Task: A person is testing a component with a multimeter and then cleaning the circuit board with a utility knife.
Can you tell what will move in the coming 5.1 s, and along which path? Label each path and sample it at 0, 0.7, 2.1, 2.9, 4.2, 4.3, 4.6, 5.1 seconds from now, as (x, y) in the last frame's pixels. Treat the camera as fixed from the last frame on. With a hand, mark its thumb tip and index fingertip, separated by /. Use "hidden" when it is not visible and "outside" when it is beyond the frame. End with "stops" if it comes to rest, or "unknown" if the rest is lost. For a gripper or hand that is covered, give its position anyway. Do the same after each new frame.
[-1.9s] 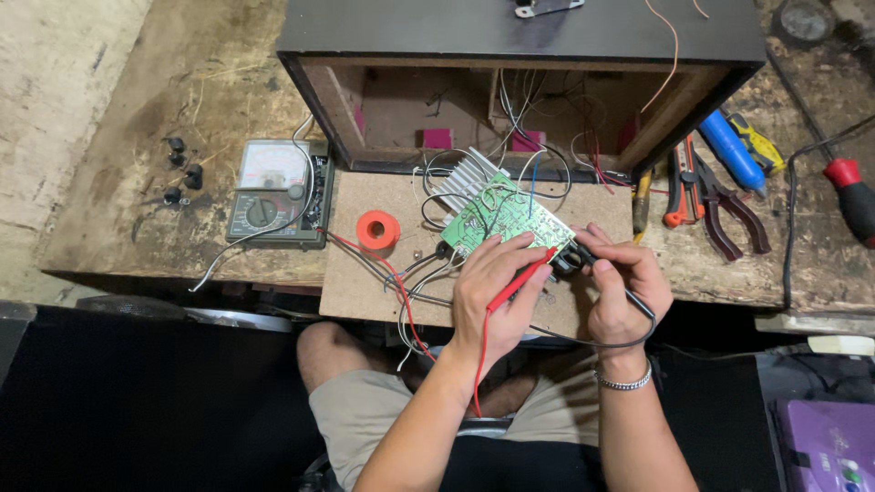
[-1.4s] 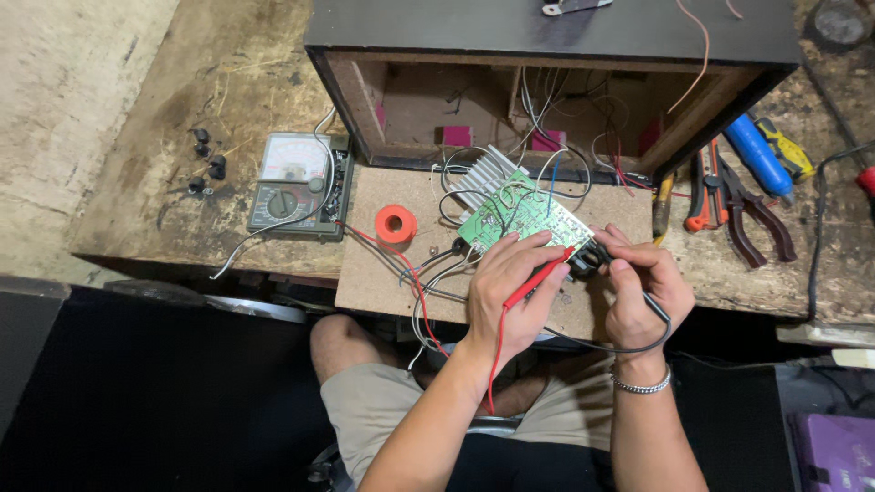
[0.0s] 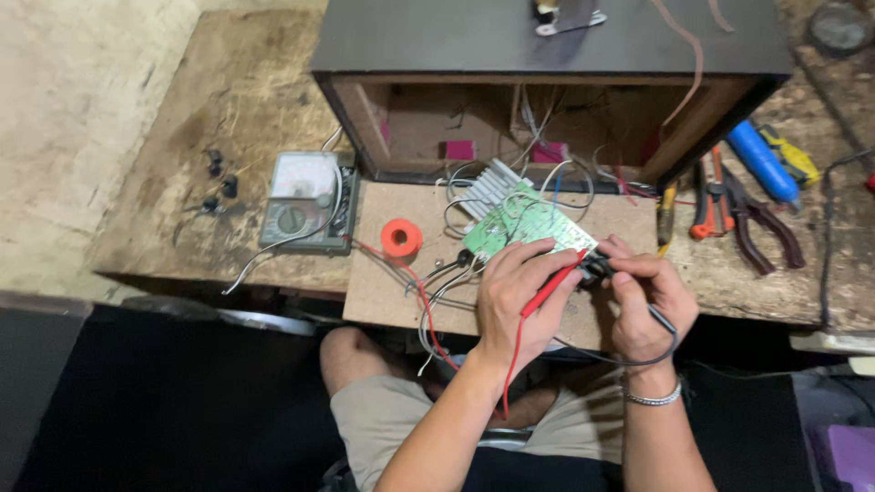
red multimeter probe: (551, 286) (546, 295) (501, 422) hidden hidden hidden hidden hidden
black multimeter probe: (645, 302) (643, 307) (632, 254) (620, 261) (584, 262) (583, 266) (576, 265) (573, 262)
left hand: (578, 272)/(577, 261) (572, 277)/(572, 265) (458, 404)/(466, 380) (488, 390)/(494, 385) (491, 401)/(483, 393) stops
right hand: (617, 271)/(611, 267) (616, 273)/(613, 266) (607, 242)/(596, 236) (591, 250)/(587, 249) (558, 248)/(557, 241) (556, 250)/(554, 246) (549, 250)/(547, 243) (544, 248)/(549, 240)

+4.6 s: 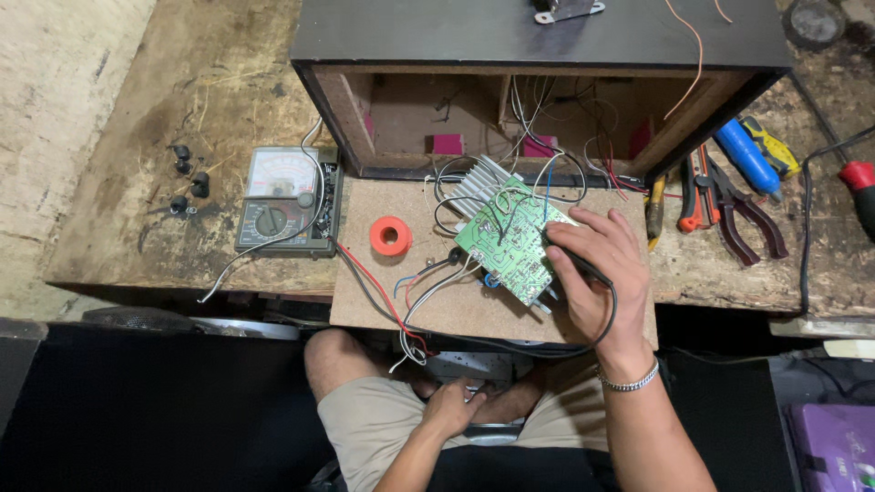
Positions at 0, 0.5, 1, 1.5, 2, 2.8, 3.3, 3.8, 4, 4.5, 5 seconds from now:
black multimeter probe: (580, 262) (577, 259) (569, 262) (565, 261) (564, 264) (559, 263) (561, 265) (566, 269) (564, 269) (561, 269) hidden
right hand: (552, 247)/(550, 240) (547, 245)/(551, 237) (537, 248)/(536, 243) (534, 246)/(531, 246) (533, 248)/(532, 244) (531, 247)/(528, 245) (533, 249)/(530, 247) (536, 251)/(533, 250) (533, 252)/(531, 249) (531, 254)/(528, 249) (609, 372)/(537, 325)

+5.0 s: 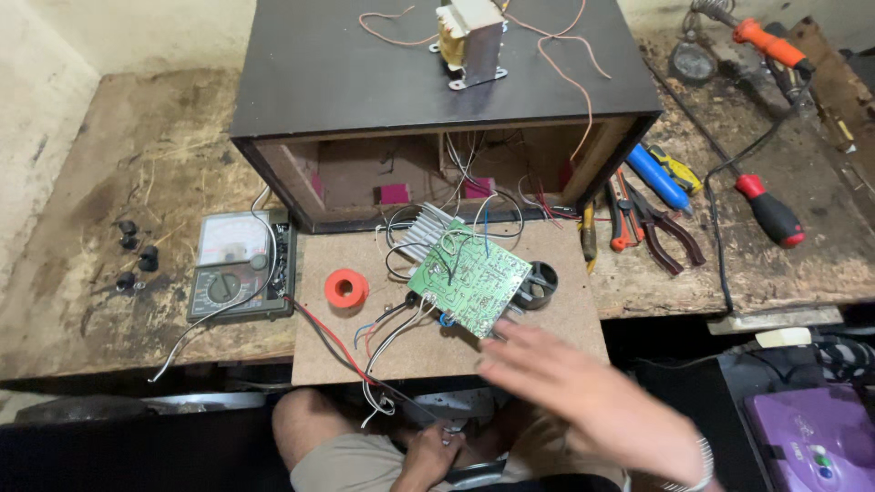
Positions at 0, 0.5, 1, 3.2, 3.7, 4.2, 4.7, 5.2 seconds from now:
blue and yellow desoldering pump: (652, 172) (644, 166) (647, 150) (300, 288) (283, 281) (281, 321) (291, 317) (300, 313)
orange-handled soldering iron: (752, 33) (752, 33) (752, 33) hidden hidden (662, 305) (588, 311) (581, 315)
left hand: (460, 436)/(454, 428) (461, 436)/(452, 428) (461, 438)/(452, 430) (191, 270)/(254, 226) (209, 277)/(254, 238) (246, 373)/(262, 268) (269, 374)/(272, 270) (283, 366)/(289, 268)
right hand: (557, 397)/(483, 362) (651, 192)/(649, 172) (642, 172)/(677, 152) unknown

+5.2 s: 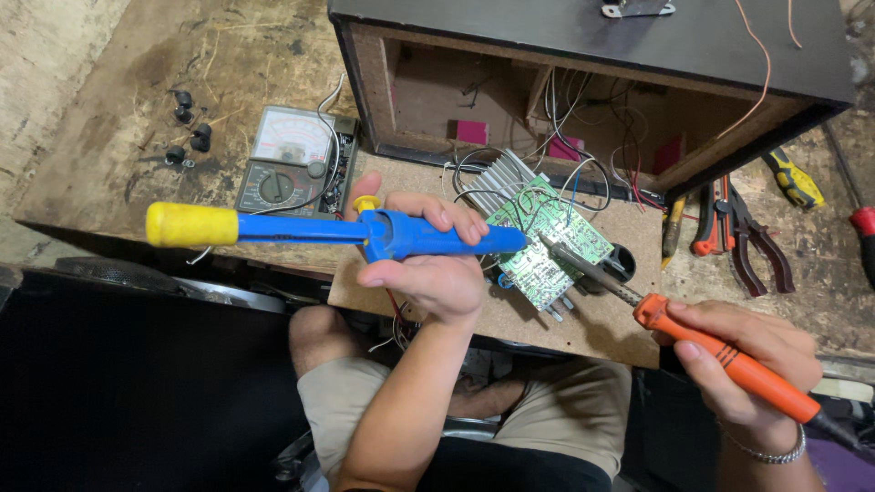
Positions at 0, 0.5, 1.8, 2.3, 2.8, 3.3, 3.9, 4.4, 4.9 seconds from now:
blue and yellow desoldering pump: (377, 235) (390, 228) (589, 461) (620, 489) (469, 307) (453, 290) (315, 258) (379, 188) (397, 195)
orange-handled soldering iron: (658, 314) (659, 313) (794, 381) (691, 438) outside (691, 374) (672, 308) (658, 315) (657, 314)
left hand: (362, 289)/(378, 183) (379, 278)/(391, 174) outside/(609, 435) outside/(659, 480) (489, 296)/(495, 323) (391, 219)/(423, 206) (377, 216)/(359, 208) (364, 208)/(383, 153) (392, 235)/(390, 159)
right hand: (682, 339)/(681, 311) (678, 345)/(678, 314) (824, 429)/(789, 389) outside/(695, 448) outside/(871, 390) (674, 422)/(656, 388) (706, 345)/(708, 305) (692, 334)/(686, 312) (685, 338)/(682, 312)

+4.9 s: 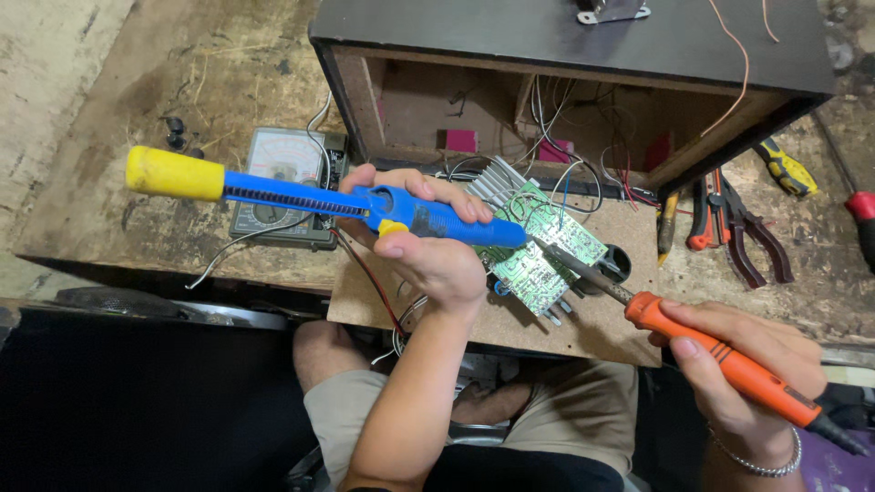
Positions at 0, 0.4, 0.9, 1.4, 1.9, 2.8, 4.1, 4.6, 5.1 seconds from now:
blue and yellow desoldering pump: (379, 210) (387, 213) (389, 214) (397, 210) (407, 206) (586, 439) (314, 296) (333, 289) (373, 232)
orange-handled soldering iron: (648, 312) (650, 313) (649, 313) (653, 307) (655, 306) (827, 347) (655, 331) (655, 327) (648, 316)
left hand: (374, 252)/(372, 175) (385, 258)/(378, 174) (390, 256)/(381, 178) (396, 253)/(384, 173) (410, 248)/(393, 169) (607, 468)/(595, 419) (284, 367)/(303, 239) (311, 349)/(330, 238) (369, 284)/(359, 192)
right hand: (677, 334)/(673, 308) (678, 336)/(676, 311) (676, 338)/(673, 312) (680, 334)/(675, 303) (686, 326)/(678, 301) outside/(858, 348) (690, 354)/(685, 326) (690, 352)/(685, 324) (679, 338)/(679, 312)

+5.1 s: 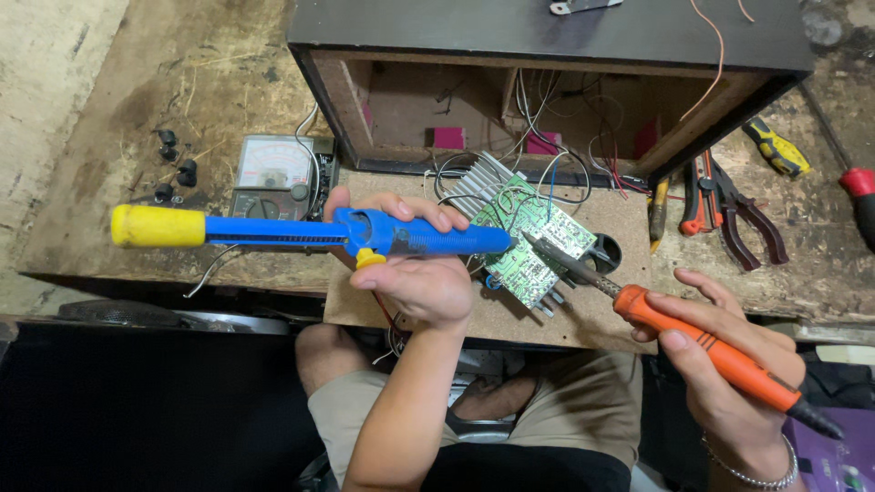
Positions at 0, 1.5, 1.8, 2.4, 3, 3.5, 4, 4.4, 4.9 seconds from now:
blue and yellow desoldering pump: (355, 234) (363, 229) (362, 233) (362, 230) (364, 227) (364, 232) (383, 225) (360, 232) (528, 380)
orange-handled soldering iron: (636, 305) (638, 305) (639, 308) (632, 306) (624, 303) (630, 304) (635, 305) (688, 318) (635, 379)
left hand: (352, 285)/(342, 195) (362, 279)/(348, 192) (363, 281)/(348, 194) (364, 270)/(347, 198) (366, 270)/(350, 195) (363, 280)/(352, 193) (386, 275)/(370, 188) (345, 288)/(364, 196) (506, 445)/(536, 336)
right hand: (668, 325)/(667, 299) (656, 344)/(649, 312) (658, 342)/(655, 313) (653, 338)/(650, 309) (645, 337)/(641, 305) (649, 340)/(646, 309) (658, 340)/(653, 311) (732, 356)/(724, 318) (604, 424)/(631, 404)

